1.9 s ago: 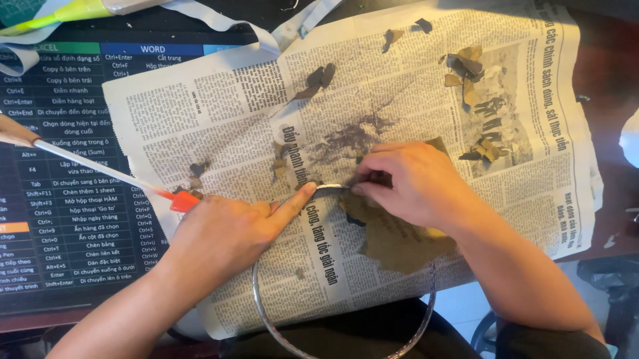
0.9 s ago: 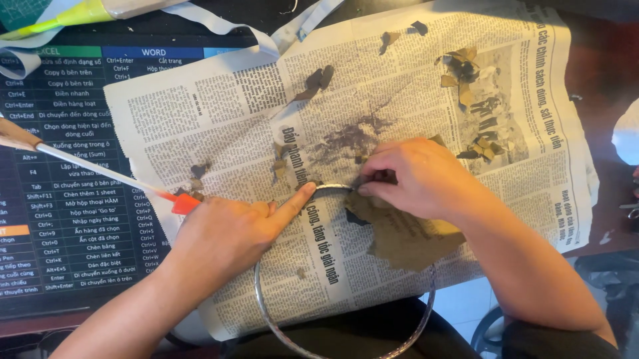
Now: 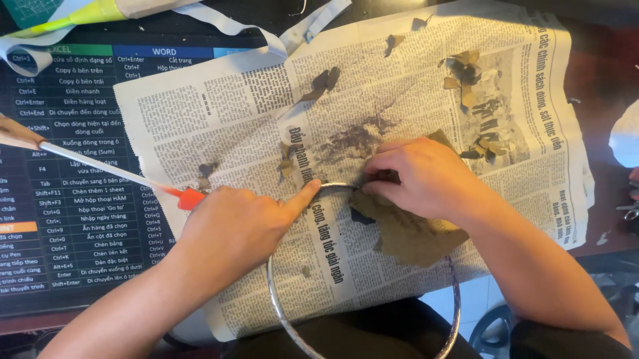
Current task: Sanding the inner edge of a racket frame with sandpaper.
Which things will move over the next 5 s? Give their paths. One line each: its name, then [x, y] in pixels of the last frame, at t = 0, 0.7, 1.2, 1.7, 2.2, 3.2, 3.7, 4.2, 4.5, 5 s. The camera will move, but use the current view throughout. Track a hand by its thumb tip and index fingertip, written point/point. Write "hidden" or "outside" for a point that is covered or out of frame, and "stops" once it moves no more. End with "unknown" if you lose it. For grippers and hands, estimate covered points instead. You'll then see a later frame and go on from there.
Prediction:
torn brown sandpaper sheet: [412, 219] [414, 216] [411, 219] [411, 218] [408, 199] [395, 197] [418, 176] stops
small dark gray sandpaper piece: [360, 185] [360, 180] [360, 181] [358, 182] [342, 178] [337, 178] stops
right hand: [368, 190]/[370, 175] [367, 188]/[370, 175] [365, 189]/[368, 176] [363, 189]/[367, 176] [350, 185]/[351, 176] [353, 186]/[349, 170] [342, 193]/[355, 177] [336, 193]/[352, 180] [335, 193]/[352, 183] [340, 191]/[357, 183]

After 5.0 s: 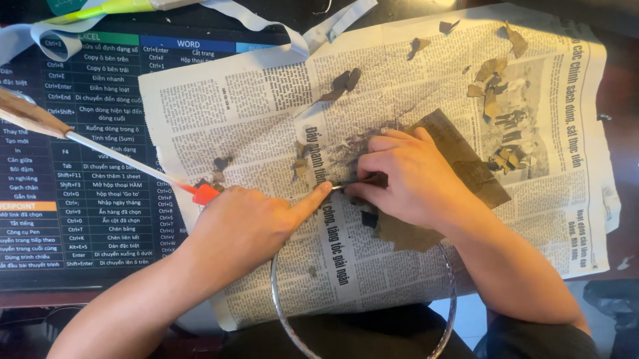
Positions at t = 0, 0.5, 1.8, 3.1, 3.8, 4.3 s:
torn brown sandpaper sheet: [434, 184] [438, 186] [414, 209] [406, 212] [409, 207] [410, 206]
right hand: [354, 194]/[372, 187] [360, 195]/[374, 185] [348, 196]/[351, 187] [351, 195]/[357, 186] stops

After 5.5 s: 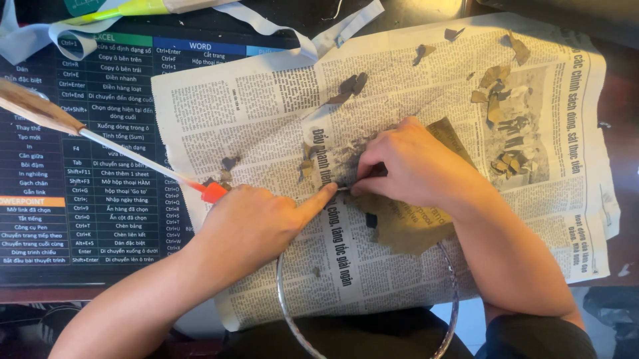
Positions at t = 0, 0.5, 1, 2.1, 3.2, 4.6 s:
torn brown sandpaper sheet: [419, 204] [426, 203] [418, 193] [407, 200] [415, 197] [408, 198]
small dark gray sandpaper piece: [350, 182] [365, 180] [346, 178] [340, 177] [340, 176] [350, 176]
right hand: [355, 193]/[363, 183] [375, 184]/[381, 175] [358, 194]/[359, 184] [351, 189]/[353, 181] [350, 191]/[354, 182] [368, 196]/[368, 186]

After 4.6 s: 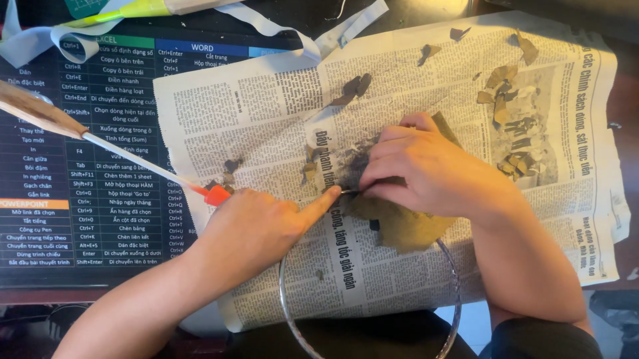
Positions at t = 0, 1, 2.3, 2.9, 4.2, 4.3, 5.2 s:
torn brown sandpaper sheet: [411, 202] [404, 211] [405, 216] [409, 219] [406, 219] [406, 218] [420, 210]
right hand: [371, 200]/[371, 190] [354, 195]/[356, 187] [357, 194]/[362, 184] [366, 195]/[370, 184] [360, 193]/[362, 183] [359, 194]/[362, 184] [367, 196]/[368, 187]

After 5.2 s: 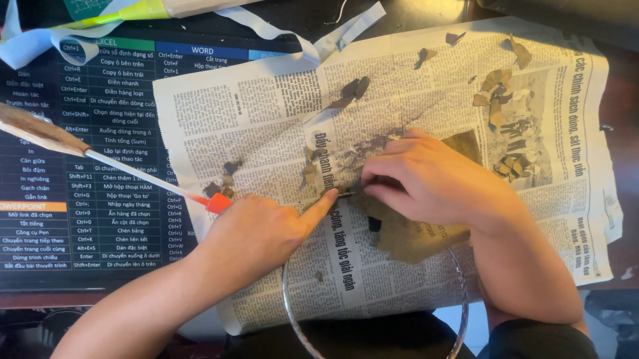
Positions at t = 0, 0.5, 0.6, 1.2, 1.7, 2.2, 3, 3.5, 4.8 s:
torn brown sandpaper sheet: [421, 211] [417, 208] [416, 208] [424, 198] [429, 193] [429, 191] [427, 194] [432, 181] [448, 158]
small dark gray sandpaper piece: [358, 185] [347, 185] [346, 186] [345, 183] [345, 182] [342, 181] [343, 181] [359, 180] [343, 191]
right hand: [368, 198]/[369, 189] [357, 200]/[362, 191] [359, 198]/[361, 190] [356, 203]/[359, 195] [353, 202]/[363, 194] [353, 201]/[356, 194] [355, 199]/[356, 193] [369, 181]/[366, 170] [354, 207]/[352, 195]

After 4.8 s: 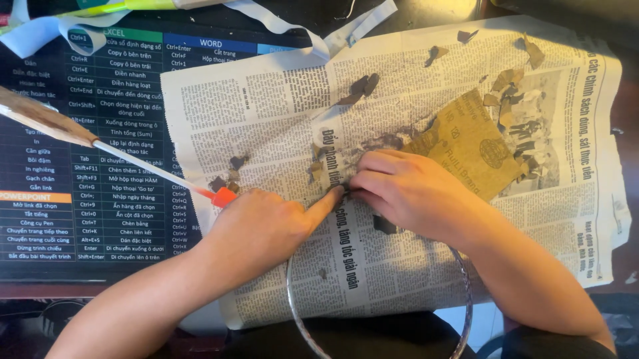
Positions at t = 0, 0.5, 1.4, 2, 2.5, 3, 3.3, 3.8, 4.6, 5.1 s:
small dark gray sandpaper piece: [348, 186] [354, 194] [349, 193] [362, 195] [358, 197] [344, 196] [353, 196] [349, 194] [345, 195] [350, 192]
left hand: [296, 223]/[336, 190] [291, 224]/[336, 184] [294, 223]/[336, 184] [291, 225]/[336, 186] [314, 232]/[326, 209] [323, 212]/[300, 220] [319, 213]/[295, 223] [319, 212]/[297, 222] [320, 213]/[298, 218] [324, 211]/[299, 215]
right hand: [359, 203]/[357, 190] [366, 214]/[358, 195] [368, 213]/[353, 193] [376, 217]/[363, 198] [372, 217]/[360, 200] [369, 223]/[350, 198] [371, 222]/[353, 200] [368, 214]/[350, 196] [363, 214]/[348, 196] [362, 210]/[356, 198]

